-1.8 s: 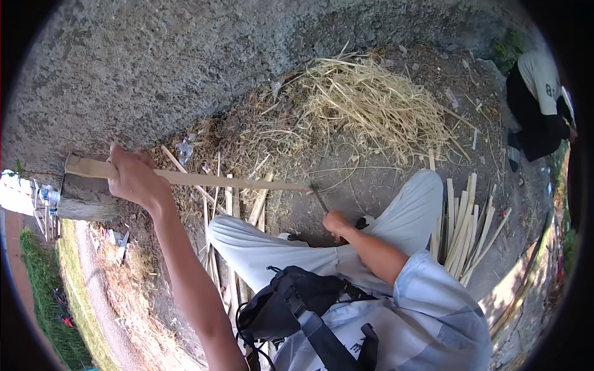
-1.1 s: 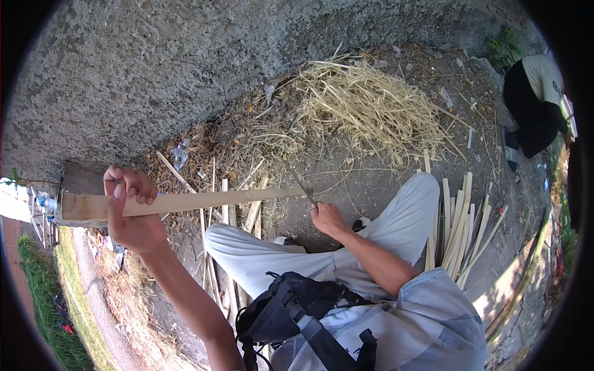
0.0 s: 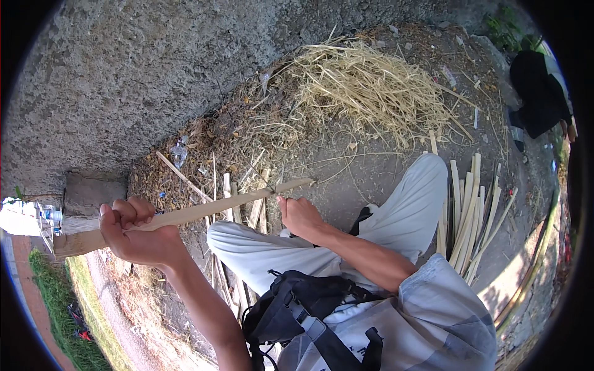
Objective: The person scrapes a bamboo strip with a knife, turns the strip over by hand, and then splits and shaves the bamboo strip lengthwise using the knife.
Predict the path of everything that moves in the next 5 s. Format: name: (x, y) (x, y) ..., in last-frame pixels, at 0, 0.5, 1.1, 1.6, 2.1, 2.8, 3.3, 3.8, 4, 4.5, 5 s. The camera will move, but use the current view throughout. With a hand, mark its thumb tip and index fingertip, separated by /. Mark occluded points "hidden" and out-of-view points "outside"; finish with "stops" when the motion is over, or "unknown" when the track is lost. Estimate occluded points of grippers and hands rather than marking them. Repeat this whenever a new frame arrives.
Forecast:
long pale bamboo strip: (197, 212) (198, 213) (203, 209) (199, 207) (199, 205) (195, 200) (192, 198) (186, 206) (187, 207) (186, 209) (196, 196)
long knife with wooden handle: (274, 191) (260, 196) (304, 188) (288, 189) (316, 189) (317, 192) (313, 188) (325, 191) (330, 190) (319, 179) (256, 166)
left hand: (100, 206)/(121, 227) (96, 210)/(118, 235) (95, 209)/(116, 231) (84, 210)/(103, 232) (93, 202)/(113, 228) (89, 195)/(106, 216) (89, 196)/(108, 214) (94, 203)/(111, 220) (96, 204)/(112, 217) (94, 203)/(114, 206) (109, 176)/(136, 197)
right hand: (278, 198)/(287, 209) (273, 205)/(279, 214) (307, 190)/(312, 198) (300, 190)/(305, 198) (319, 190)/(325, 201) (320, 196)/(326, 205) (321, 193)/(327, 202) (335, 195)/(343, 206) (338, 197)/(347, 207) (327, 187)/(339, 205) (279, 189)/(282, 197)

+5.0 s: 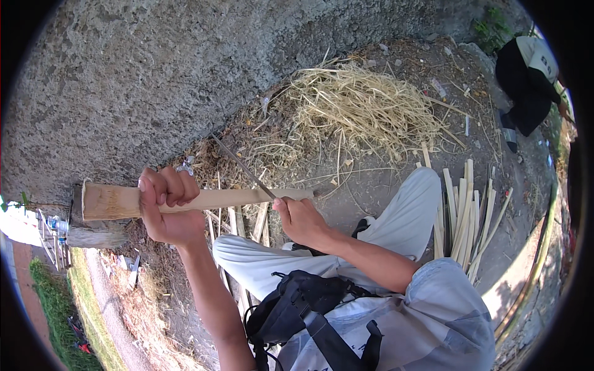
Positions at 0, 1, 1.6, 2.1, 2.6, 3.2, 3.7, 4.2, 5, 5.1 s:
long pale bamboo strip: (209, 198) (209, 209) (204, 202) (209, 200) (215, 196) (208, 198) (196, 201) (195, 200) (202, 205) (203, 206)
long knife with wooden handle: (258, 182) (268, 205) (285, 201) (278, 201) (287, 202) (320, 203) (316, 203) (310, 202) (324, 201) (324, 199)
left hand: (139, 178)/(159, 198) (136, 201)/(146, 216) (140, 194)/(147, 210) (135, 186)/(144, 204) (131, 185)/(139, 203) (143, 184)/(148, 204) (144, 186)/(150, 206) (143, 183)/(148, 201) (151, 188)/(156, 207) (152, 186)/(158, 204)
right hand: (279, 201)/(282, 210) (277, 212)/(287, 221) (291, 211)/(300, 217) (289, 207)/(297, 213) (307, 213)/(312, 217) (327, 214)/(332, 217) (326, 211)/(333, 216) (325, 214)/(329, 217) (338, 214)/(339, 213) (335, 209)/(342, 211)

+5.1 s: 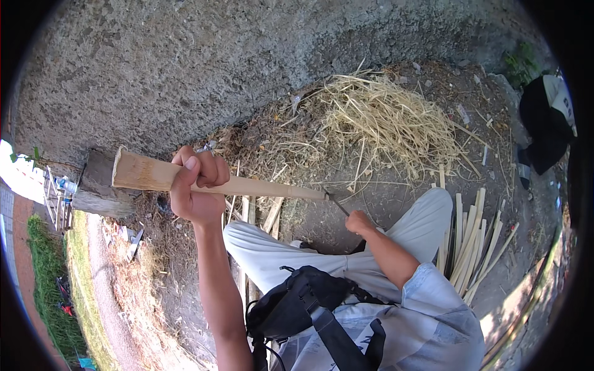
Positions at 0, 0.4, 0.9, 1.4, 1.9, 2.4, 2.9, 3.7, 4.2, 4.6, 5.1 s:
long pale bamboo strip: (236, 185) (236, 185) (257, 159) (243, 182) (253, 177) (251, 178) (230, 192) (342, 82) (361, 118) (363, 117) (364, 110)
long knife with wooden handle: (339, 205) (333, 182) (367, 158) (415, 128) (468, 126) (487, 129) (425, 121) (361, 74) (437, 106) (455, 111) (464, 113)
left hand: (189, 158)/(189, 177) (207, 147)/(205, 165) (236, 94)/(231, 120) (211, 125)/(210, 147) (225, 115)/(222, 139) (220, 118)/(217, 140) (200, 149)/(203, 167) (266, 158)/(257, 146) (254, 181)/(234, 155) (238, 174)/(217, 156) (227, 160)/(211, 148)
right hand: (348, 215)/(354, 219) (340, 203)/(346, 213) (367, 186)/(369, 195) (410, 162)/(401, 166) (453, 160)/(444, 159) (456, 169)/(459, 156) (401, 164)/(409, 152) (322, 94)/(335, 93) (447, 71)/(446, 84) (467, 80)/(464, 94) (478, 84)/(474, 99)

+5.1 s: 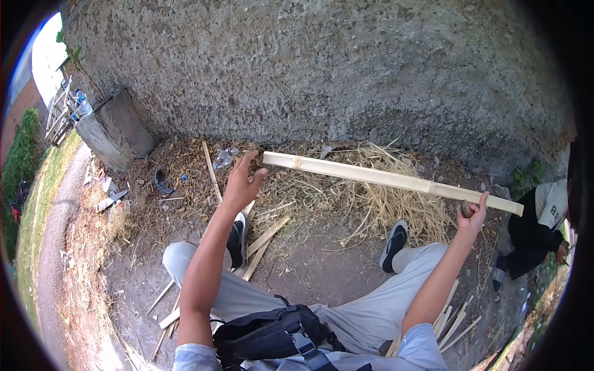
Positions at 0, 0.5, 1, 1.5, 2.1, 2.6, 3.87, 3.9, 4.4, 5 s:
long pale bamboo strip: (390, 180) (383, 176) (391, 187) (391, 194) (394, 190) (396, 185) (387, 184) stops
left hand: (266, 168)/(256, 150) (256, 151)/(254, 143) (273, 167)/(273, 159) (263, 174)/(269, 173) (264, 168)/(264, 161) (285, 178)/(277, 154) (290, 176)/(290, 170) (289, 176)/(290, 172) (280, 169)/(283, 169) (280, 172)/(285, 165)

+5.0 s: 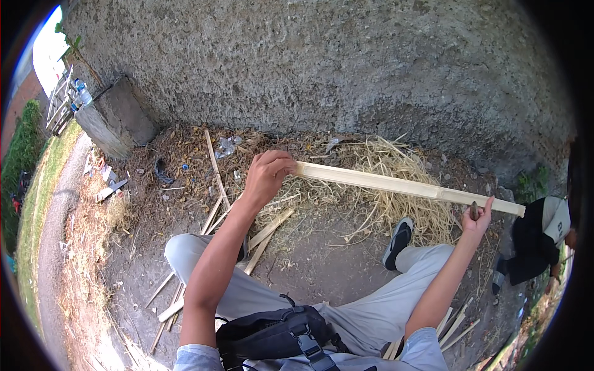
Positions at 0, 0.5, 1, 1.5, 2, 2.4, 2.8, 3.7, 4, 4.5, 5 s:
long pale bamboo strip: (399, 185) (394, 184) (393, 183) (408, 189) (397, 172) (398, 175) (394, 174) (390, 171) stops
long knife with wooden handle: (475, 210) (476, 208) (476, 208) (475, 208) (474, 207) (475, 209) (475, 210) (475, 207) (462, 205) stops
left hand: (286, 165)/(291, 159) (278, 163)/(285, 159) (275, 158)/(279, 155) (256, 142)/(258, 143) (282, 164)/(283, 162) (272, 152)/(269, 161) (270, 143)/(271, 151) (266, 141)/(271, 148) (252, 139)/(257, 149) (243, 139)/(249, 147) (245, 138)/(255, 143)
right hand: (494, 195)/(487, 200) (493, 194)/(487, 202) (492, 194)/(487, 204) (494, 193)/(487, 202) (492, 196)/(485, 203) (493, 196)/(487, 204) (493, 196)/(487, 206) (492, 194)/(487, 202) (482, 187)/(477, 196) (475, 179)/(473, 188) (484, 183)/(477, 192)

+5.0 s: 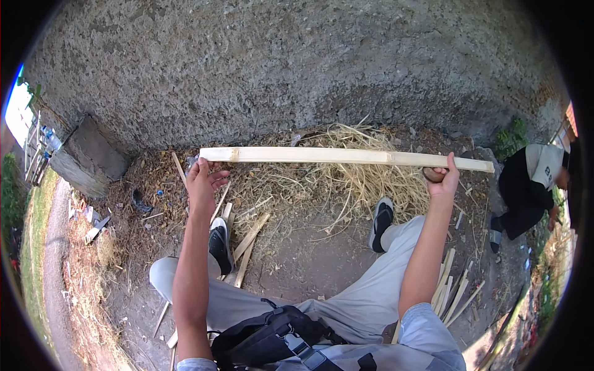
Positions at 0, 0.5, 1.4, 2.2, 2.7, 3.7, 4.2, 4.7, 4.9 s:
long pale bamboo strip: (345, 156) (357, 133) (348, 137) (352, 139) (351, 141) (352, 141) (353, 141) (346, 146) (336, 152)
left hand: (202, 156)/(213, 158) (211, 157)/(221, 173) (218, 158)/(224, 171) (214, 162)/(212, 170) (213, 162)/(220, 167) (226, 168)/(224, 172) (218, 162)/(226, 171) (240, 167)/(236, 166) (248, 171)/(242, 162)
right hand: (454, 149)/(448, 159) (463, 159)/(457, 168) (456, 156)/(452, 164) (458, 156)/(452, 165) (457, 156)/(452, 164) (456, 156)/(451, 164) (457, 155)/(451, 164) (451, 154)/(447, 162) (443, 152)/(439, 160)

